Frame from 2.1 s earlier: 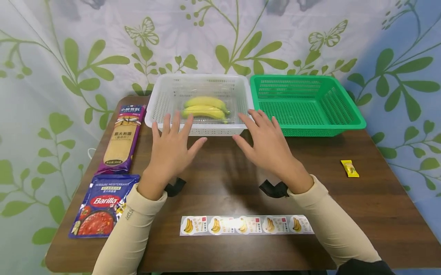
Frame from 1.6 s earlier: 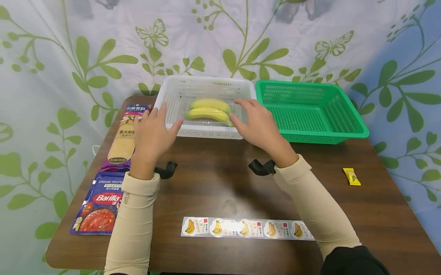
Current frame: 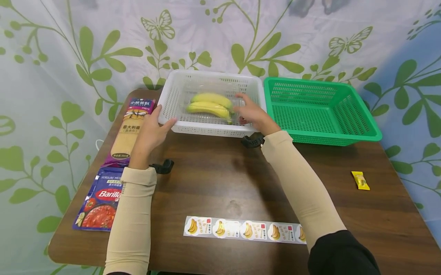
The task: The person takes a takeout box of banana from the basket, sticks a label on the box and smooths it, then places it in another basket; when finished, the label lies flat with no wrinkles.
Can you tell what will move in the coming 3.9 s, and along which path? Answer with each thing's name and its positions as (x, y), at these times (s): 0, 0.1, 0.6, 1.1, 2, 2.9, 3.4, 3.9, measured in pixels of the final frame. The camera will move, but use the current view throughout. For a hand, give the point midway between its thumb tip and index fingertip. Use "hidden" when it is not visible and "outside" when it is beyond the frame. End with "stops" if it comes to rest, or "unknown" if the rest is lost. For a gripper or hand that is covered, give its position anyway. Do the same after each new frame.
clear plastic box of bananas: (209, 103) (210, 103) (210, 103) (210, 104) (213, 99) (222, 98) (231, 112) (243, 127)
right hand: (237, 101) (237, 101) (236, 103) (237, 103) (241, 93) (261, 96) (276, 110) (290, 128)

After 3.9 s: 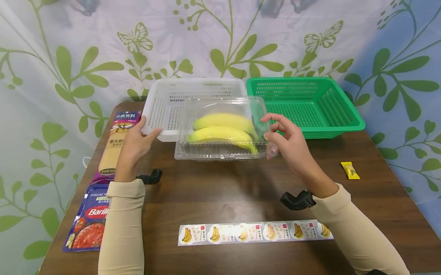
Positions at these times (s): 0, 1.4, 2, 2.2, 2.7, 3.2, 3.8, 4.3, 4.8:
clear plastic box of bananas: (222, 130) (244, 169) stops
left hand: (154, 121) (154, 121) (155, 121) (155, 121) (155, 121) (156, 120) (141, 124) (176, 181) (196, 210)
right hand: (268, 126) (286, 171) stops

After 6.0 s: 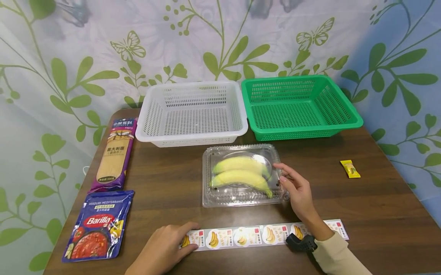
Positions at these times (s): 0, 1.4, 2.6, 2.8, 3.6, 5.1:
left hand: (202, 239) (204, 240) (204, 240) (205, 240) (205, 248) (201, 233)

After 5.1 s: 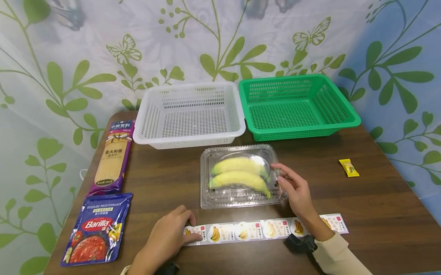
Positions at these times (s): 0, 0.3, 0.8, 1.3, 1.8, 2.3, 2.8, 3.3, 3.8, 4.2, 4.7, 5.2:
banana sticker label: (194, 234) (194, 234) (194, 234) (196, 238) (194, 234) (187, 230) (185, 219) (192, 202) (210, 187) (219, 177) (231, 174) (241, 172)
left hand: (200, 235) (200, 235) (199, 233) (200, 232) (197, 231) (186, 228) (180, 223) (189, 204) (207, 184) (215, 173) (231, 167) (245, 166)

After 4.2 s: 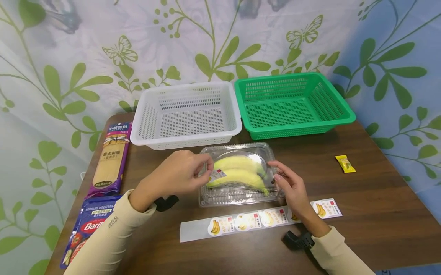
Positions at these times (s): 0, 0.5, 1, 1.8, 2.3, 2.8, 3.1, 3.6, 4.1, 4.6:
banana sticker label: (216, 176) (228, 172) (238, 170) stops
left hand: (212, 172) (227, 165) (242, 164) (239, 162) (243, 163) (241, 163) (233, 157) (211, 168) (204, 170) (209, 172)
right hand: (277, 169) (277, 170) (277, 170) (276, 170) (276, 170) (276, 170) (277, 170) (278, 167) (283, 165) (304, 152)

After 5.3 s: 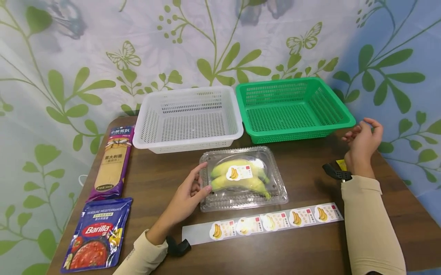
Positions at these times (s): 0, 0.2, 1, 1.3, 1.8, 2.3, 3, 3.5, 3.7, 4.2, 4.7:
clear plastic box of bananas: (240, 177) (240, 177) (240, 177) (240, 177) (239, 178) (244, 180) (253, 170) (256, 153) (259, 145) (262, 131) (275, 113)
banana sticker label: (239, 173) (239, 173) (239, 173) (239, 173) (239, 173) (244, 175) (250, 163) (254, 148) (257, 140) (261, 125) (272, 106)
left hand: (213, 176) (212, 176) (212, 176) (212, 176) (211, 176) (213, 178) (218, 167) (220, 149) (223, 141) (230, 126) (243, 106)
right hand: (368, 121) (368, 119) (354, 118) stops

